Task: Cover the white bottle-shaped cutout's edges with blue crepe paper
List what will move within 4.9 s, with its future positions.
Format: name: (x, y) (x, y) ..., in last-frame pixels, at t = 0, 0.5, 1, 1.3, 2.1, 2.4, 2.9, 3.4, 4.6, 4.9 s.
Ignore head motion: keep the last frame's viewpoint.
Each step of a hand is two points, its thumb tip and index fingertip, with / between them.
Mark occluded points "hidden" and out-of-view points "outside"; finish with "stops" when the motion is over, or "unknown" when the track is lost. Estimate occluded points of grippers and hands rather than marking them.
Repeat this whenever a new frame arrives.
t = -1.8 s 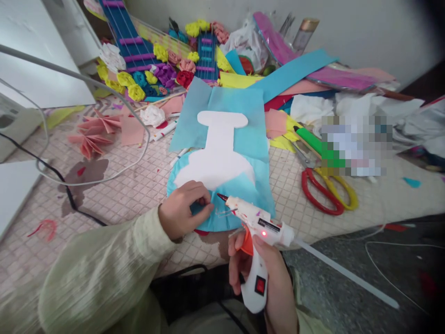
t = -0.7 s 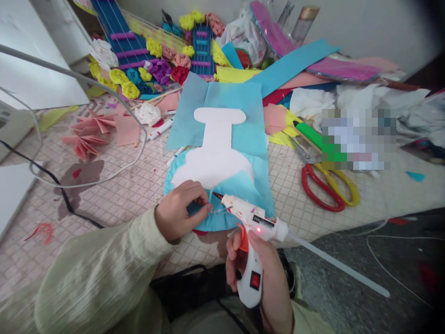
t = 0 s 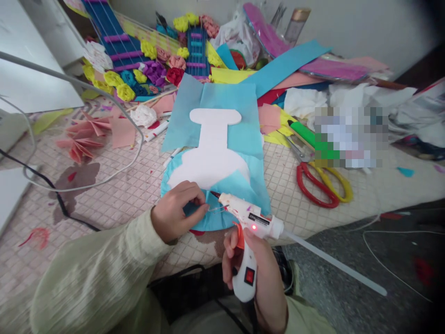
white hot glue gun: (249, 218) (252, 222) (252, 226) (262, 232) (288, 238) (288, 238) (287, 238) (310, 243) (331, 254) (331, 254)
left hand: (205, 203)/(202, 209) (205, 205)/(203, 210) (204, 206)/(203, 210) (200, 209)/(205, 211) (207, 209)/(213, 208) (209, 206)/(214, 203) (208, 207)/(220, 193) (189, 225)/(209, 209) (208, 225)/(218, 206) (209, 226)/(218, 205)
right hand: (246, 226)/(233, 249) (247, 232)/(236, 255) (246, 239)/(234, 258) (257, 245)/(243, 264) (280, 250)/(264, 263) (281, 252)/(262, 262) (279, 252)/(261, 263) (306, 262)/(286, 271) (322, 272)/(307, 282) (323, 274)/(298, 287)

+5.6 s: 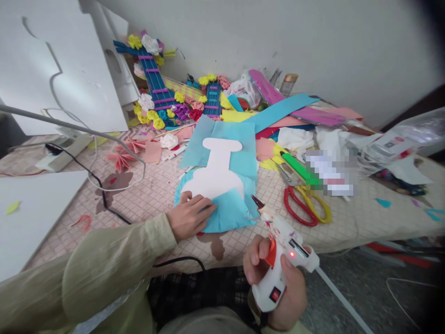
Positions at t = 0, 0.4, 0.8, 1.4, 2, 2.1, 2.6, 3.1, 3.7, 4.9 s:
white hot glue gun: (289, 242) (285, 240) (298, 228) (255, 230) (259, 217) (240, 207) (214, 197) (213, 198) (212, 198) (221, 198)
left hand: (208, 216)/(217, 208) (207, 214)/(217, 207) (179, 210)/(181, 189) (172, 185)/(171, 167) (191, 208)/(182, 206) (189, 205)/(182, 206) (184, 201)/(182, 206) stops
right hand: (283, 257)/(264, 261) (278, 254)/(261, 260) (290, 236)/(282, 223) (252, 238)/(239, 230) (255, 229)/(235, 232) (235, 218)/(219, 226) (211, 203)/(205, 218) (211, 204)/(207, 222) (211, 204)/(209, 222) (218, 206)/(213, 221)

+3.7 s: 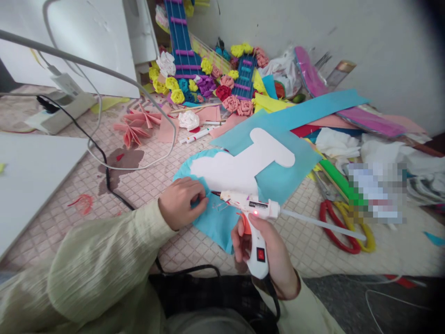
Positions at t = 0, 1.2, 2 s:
white hot glue gun: (250, 205) (266, 210) (295, 220)
left hand: (206, 199)/(202, 203) (206, 201)/(202, 204) (204, 206)/(215, 202)
right hand: (250, 214)/(243, 233) (262, 219)/(249, 234) (292, 230)/(274, 240)

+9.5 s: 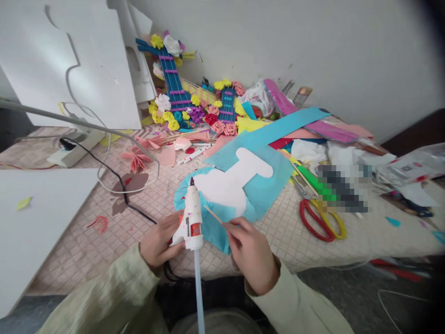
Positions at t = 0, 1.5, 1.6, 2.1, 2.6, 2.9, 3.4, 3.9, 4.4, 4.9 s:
white hot glue gun: (193, 220) (190, 224) (191, 222) (193, 225) (196, 224) (193, 223) (187, 220) (181, 217) (256, 227) (297, 206)
thin wooden skewer: (223, 225) (344, 184) (311, 208) (231, 218) (239, 218) (233, 220) (314, 181) (302, 170) (307, 177) (307, 177)
left hand: (185, 243)/(195, 230) (184, 243)/(198, 224) (183, 246)/(196, 230) (183, 248)/(194, 234) (185, 246)/(197, 233) (184, 246)/(196, 232) (178, 243)/(192, 223) (181, 242)/(189, 229) (237, 279)/(236, 254) (195, 204)/(208, 199)
right hand: (231, 232)/(220, 228) (349, 191)/(336, 186) (312, 210)/(299, 199) (242, 227)/(233, 221) (249, 226)/(240, 221) (246, 228)/(236, 223) (316, 183)/(312, 180) (295, 170)/(289, 171) (251, 241)/(233, 228) (291, 221)/(277, 219)

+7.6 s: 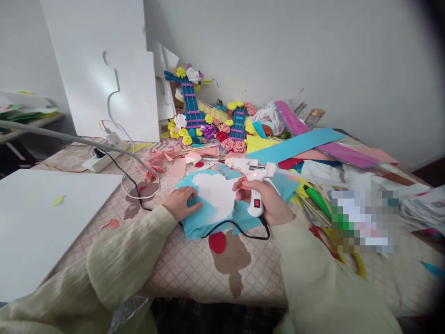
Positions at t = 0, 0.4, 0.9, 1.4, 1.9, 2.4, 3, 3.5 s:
white hot glue gun: (252, 171) (243, 177) (240, 185) (237, 186) (228, 191) (224, 191) stops
white bottle-shaped cutout with blue crepe paper: (228, 192) (226, 192) (226, 192) (226, 192) (220, 196) stops
left hand: (202, 205)/(196, 200) (211, 222)/(198, 203) (204, 217)/(200, 214) (194, 215)/(194, 218) (177, 207)/(181, 197) (177, 207)/(181, 199) stops
right hand: (243, 183)/(239, 188) (240, 186)/(235, 190) (237, 193)/(232, 199) (235, 194)/(229, 199) (226, 198)/(221, 204) (223, 197)/(220, 205) stops

